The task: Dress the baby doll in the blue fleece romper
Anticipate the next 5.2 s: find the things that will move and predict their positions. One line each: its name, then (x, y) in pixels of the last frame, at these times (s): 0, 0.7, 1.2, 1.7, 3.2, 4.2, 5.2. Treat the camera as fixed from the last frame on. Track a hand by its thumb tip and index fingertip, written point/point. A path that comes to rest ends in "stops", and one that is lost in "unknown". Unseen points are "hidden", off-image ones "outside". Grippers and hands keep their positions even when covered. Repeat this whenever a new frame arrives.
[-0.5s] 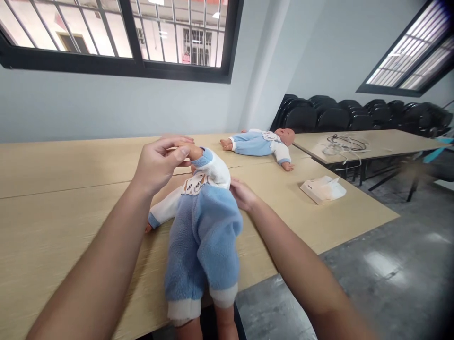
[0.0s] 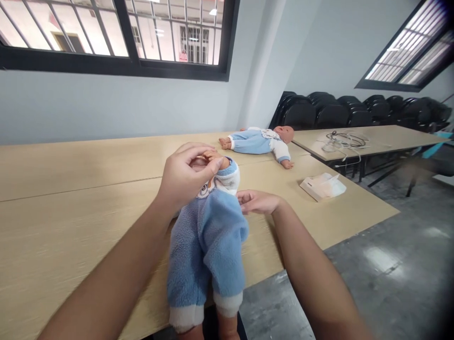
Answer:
left hand: (218, 160)/(216, 154) (276, 238)/(280, 223) (204, 284)/(210, 283) (197, 313)/(200, 311) outside (240, 325)/(240, 324) outside/(189, 295)
right hand: (241, 208)/(231, 205) (244, 183)/(237, 196) (248, 193)/(238, 185) outside outside outside outside

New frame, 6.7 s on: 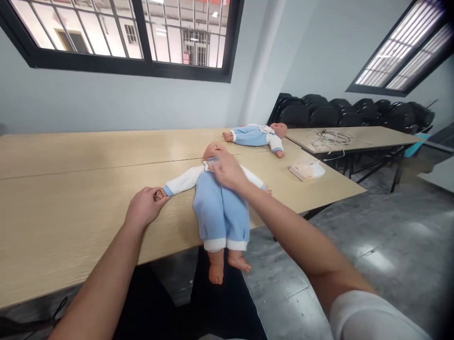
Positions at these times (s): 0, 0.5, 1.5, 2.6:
left hand: (168, 196)/(164, 195) (168, 196)/(164, 196) (202, 261)/(207, 251) (194, 234)/(214, 238)
right hand: (213, 163)/(211, 153) (246, 187)/(249, 177) (227, 277)/(230, 260) (208, 279)/(211, 269)

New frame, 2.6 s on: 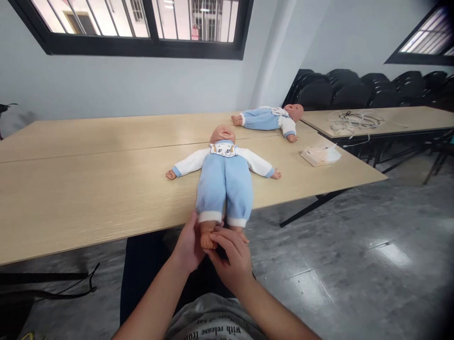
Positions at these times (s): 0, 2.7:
baby doll in white top: (224, 175) (132, 145)
left hand: (198, 208)/(217, 214) (158, 149)/(150, 135)
right hand: (209, 245)/(212, 236) (167, 152)/(165, 153)

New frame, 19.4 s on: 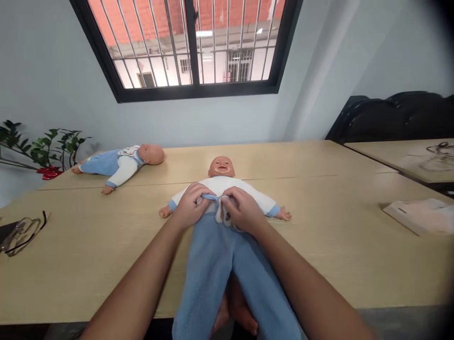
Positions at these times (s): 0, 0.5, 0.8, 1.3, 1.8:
blue fleece romper: (228, 250) (228, 252) (226, 251) (229, 239) (233, 252)
left hand: (210, 199)/(214, 198) (217, 212)/(217, 212) (206, 196)/(212, 198) (215, 211)/(220, 217) (211, 200)/(214, 208)
right hand: (222, 199)/(223, 202) (224, 201)/(226, 205) (221, 219)/(223, 212) (229, 203)/(219, 199) (218, 240)/(217, 231)

